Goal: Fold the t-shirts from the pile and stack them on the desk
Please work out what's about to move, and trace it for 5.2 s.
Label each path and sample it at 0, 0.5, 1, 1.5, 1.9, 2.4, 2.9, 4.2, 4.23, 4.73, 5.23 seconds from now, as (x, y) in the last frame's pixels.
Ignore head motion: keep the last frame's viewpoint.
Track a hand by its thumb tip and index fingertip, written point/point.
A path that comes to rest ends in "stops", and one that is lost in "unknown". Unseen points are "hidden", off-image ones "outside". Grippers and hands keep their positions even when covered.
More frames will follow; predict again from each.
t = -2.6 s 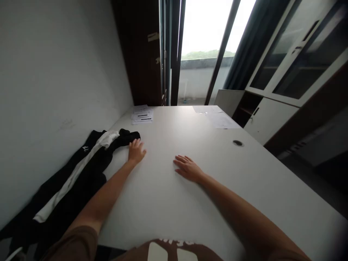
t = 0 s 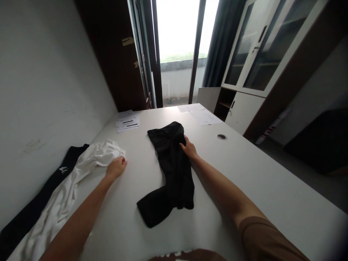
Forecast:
black t-shirt with pink lettering: (174, 170) (175, 169) (182, 162) (186, 162) (184, 160) (186, 167) (188, 167) (188, 167) (188, 167) (188, 169) (179, 171)
left hand: (126, 161)/(125, 161) (120, 152)/(121, 153) (120, 156)/(122, 154) (194, 206)/(191, 182) (192, 197)/(191, 187) (198, 212)/(199, 205) (187, 194)/(189, 185) (188, 198)/(192, 186) (188, 198)/(192, 186) (195, 219)/(199, 201) (154, 153)/(157, 153)
right hand: (181, 143)/(184, 134) (184, 144)/(179, 138) (200, 137)/(198, 132) (196, 138)/(195, 135) (194, 139)/(192, 137) (194, 139)/(192, 137) (194, 139)/(192, 137) (194, 139)/(192, 137) (194, 139)/(192, 137) (195, 136)/(194, 132) unknown

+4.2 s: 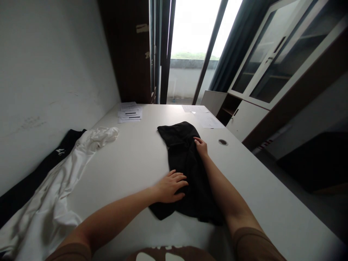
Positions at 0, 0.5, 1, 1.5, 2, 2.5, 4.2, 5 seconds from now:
black t-shirt with pink lettering: (188, 167) (189, 169) (180, 170) (171, 170) (170, 171) (167, 171) (159, 161) (159, 157)
left hand: (184, 196)/(189, 186) (189, 218)/(195, 202) (156, 149)/(158, 149) (150, 149)/(147, 144) (146, 151)/(147, 145) (141, 143)/(140, 140) unknown

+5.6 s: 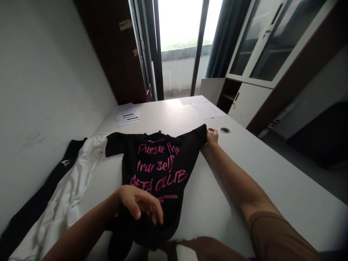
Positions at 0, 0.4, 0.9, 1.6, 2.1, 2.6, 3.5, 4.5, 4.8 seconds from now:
black t-shirt with pink lettering: (157, 178) (157, 184) (159, 185) (159, 184) (158, 186) (160, 177) (159, 163) (155, 163) (157, 166)
left hand: (139, 217)/(156, 220) (147, 142)/(149, 142) (144, 141)/(143, 142) (146, 134)/(145, 137) (144, 137)/(147, 134) (148, 128)/(147, 128) (191, 201)/(191, 194) (167, 178)/(170, 175) (188, 230)/(188, 194)
right hand: (207, 129)/(208, 128) (191, 129)/(189, 128) (185, 138)/(185, 138) (192, 126)/(193, 126) (190, 131)/(191, 130) (190, 124)/(193, 125) (201, 133)/(203, 137) (190, 145)/(182, 140) (189, 151)/(181, 145)

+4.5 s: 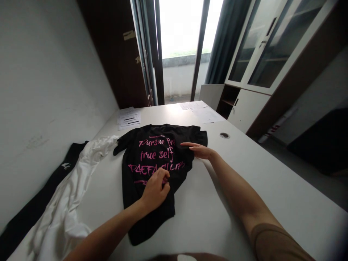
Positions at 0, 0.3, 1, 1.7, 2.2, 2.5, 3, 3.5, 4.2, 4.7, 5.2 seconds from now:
black t-shirt with pink lettering: (155, 167) (157, 170) (155, 164) (155, 166) (162, 170) (169, 172) (168, 173) (170, 170) (168, 170) stops
left hand: (166, 183)/(169, 179) (187, 236)/(187, 199) (150, 167)/(153, 169) (168, 196)/(171, 187) (202, 197)/(192, 200) (194, 215)/(197, 213) (145, 237)/(149, 227) (138, 216)/(130, 222) (167, 217)/(164, 212) (228, 226)/(226, 223) (238, 252)/(239, 232)
right hand: (190, 149)/(182, 144) (189, 155)/(180, 149) (181, 155)/(174, 147) (179, 150)/(177, 148) (189, 141)/(189, 141) (194, 142)/(197, 137) (198, 139)/(198, 137) (205, 136)/(205, 134) (202, 140)/(204, 136) (204, 140)/(205, 136) (210, 135)/(212, 131)

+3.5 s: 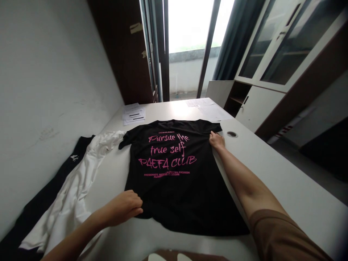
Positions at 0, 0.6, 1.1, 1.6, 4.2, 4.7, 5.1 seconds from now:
black t-shirt with pink lettering: (174, 167) (173, 167) (171, 166) (171, 167) (157, 167) stops
left hand: (142, 209)/(134, 214) (171, 212)/(168, 207) (233, 226)/(231, 223) (242, 252)/(244, 233) (166, 209)/(177, 207) (149, 215)/(162, 208) (162, 194)/(168, 192)
right hand: (211, 135)/(211, 132) (208, 138)/(210, 134) (210, 138)/(212, 134) (217, 134)/(219, 129) (172, 115)/(171, 111) (156, 126)/(155, 121) (168, 129)/(165, 128)

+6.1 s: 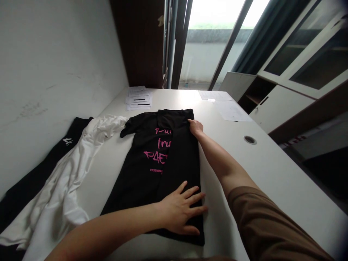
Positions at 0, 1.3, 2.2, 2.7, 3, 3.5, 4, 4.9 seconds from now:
black t-shirt with pink lettering: (164, 161) (165, 160) (166, 158) (175, 155) (178, 155) (179, 157) stops
left hand: (202, 235)/(210, 208) (146, 172)/(148, 159) (141, 170)/(134, 150) (151, 195)/(151, 193) (170, 204)/(173, 196) (182, 224)/(190, 211) (179, 216)/(187, 191) (192, 231)/(202, 217)
right hand: (191, 123)/(188, 120) (125, 129)/(129, 123) (161, 94)/(160, 94) (186, 94)/(183, 96) (195, 101)/(190, 103) (192, 117)/(196, 112) (188, 138)/(185, 133) (189, 159)/(184, 152)

